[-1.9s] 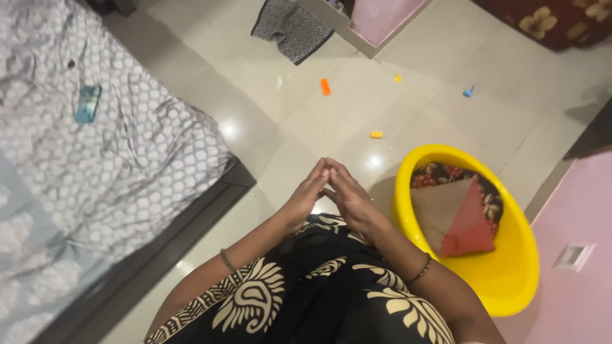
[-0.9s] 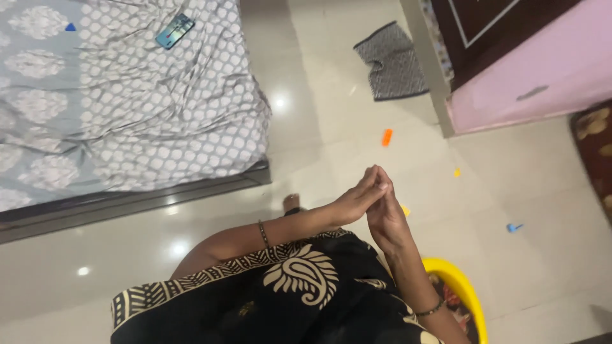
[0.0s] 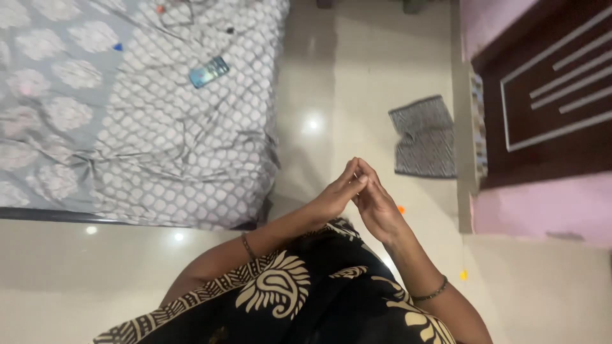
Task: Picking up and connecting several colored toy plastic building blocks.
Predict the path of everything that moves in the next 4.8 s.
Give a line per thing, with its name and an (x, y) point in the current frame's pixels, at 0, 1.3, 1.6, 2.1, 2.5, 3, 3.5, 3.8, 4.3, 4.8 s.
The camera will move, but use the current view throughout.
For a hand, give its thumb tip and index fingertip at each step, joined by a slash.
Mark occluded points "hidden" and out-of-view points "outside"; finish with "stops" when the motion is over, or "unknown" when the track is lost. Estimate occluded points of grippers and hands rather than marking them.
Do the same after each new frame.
left hand: (363, 177)/(353, 161) (396, 28)/(398, 35) (360, 8)/(346, 21) outside outside outside outside outside outside outside
right hand: (372, 176)/(355, 161) (402, 28)/(380, 36) (367, 6)/(349, 19) outside outside outside outside outside outside outside

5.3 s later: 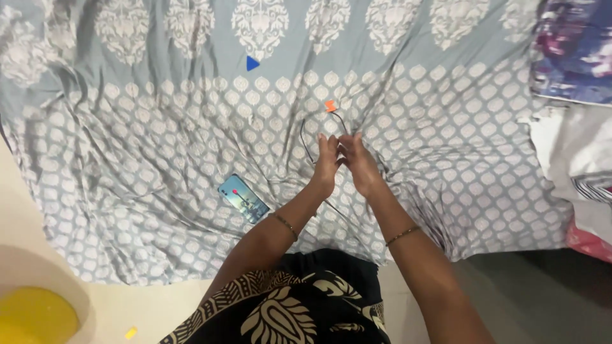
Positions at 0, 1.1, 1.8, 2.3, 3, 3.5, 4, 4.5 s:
small orange plastic letter block: (330, 106) (330, 105) (331, 117) (316, 170) outside outside outside outside
left hand: (319, 136)/(334, 136) (316, 101)/(332, 106) (316, 116)/(332, 118) (287, 167)/(308, 157) (273, 337)/(290, 308) outside outside outside
right hand: (362, 134)/(340, 138) (350, 94)/(338, 105) (361, 110)/(331, 114) (365, 174)/(324, 168) outside outside outside outside

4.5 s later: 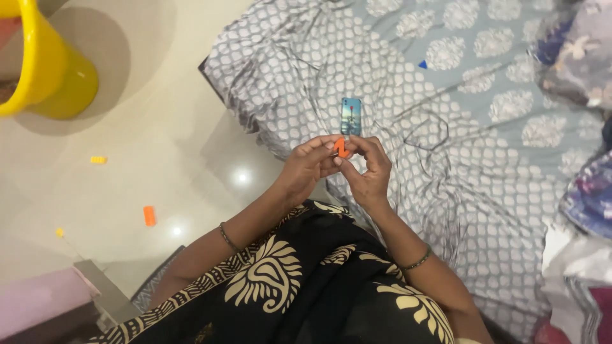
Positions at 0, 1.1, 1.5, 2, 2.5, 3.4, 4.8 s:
small orange plastic letter block: (341, 147) (104, 120) (56, 76) (41, 12) outside outside outside
left hand: (329, 144)/(342, 139) (100, 121)/(115, 118) (46, 81)/(60, 76) (41, 26)/(53, 19) outside outside outside
right hand: (337, 158)/(348, 136) (104, 135)/(97, 129) (61, 84)/(53, 74) (45, 12)/outside outside outside outside

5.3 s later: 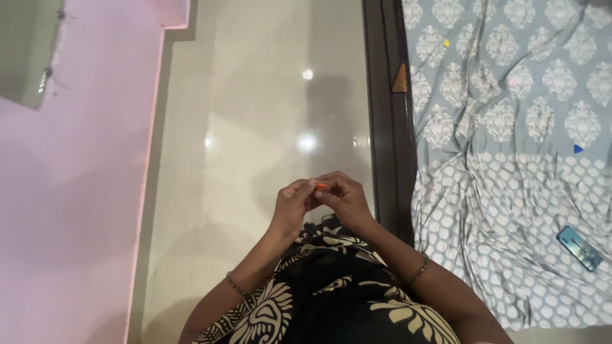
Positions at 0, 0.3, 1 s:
small orange plastic letter block: (321, 186) (327, 141) (373, 67)
left hand: (309, 182)/(320, 188) (319, 133)/(327, 140) (368, 58)/(373, 64)
right hand: (317, 193)/(320, 194) (324, 146)/(326, 147) (368, 73)/(373, 74)

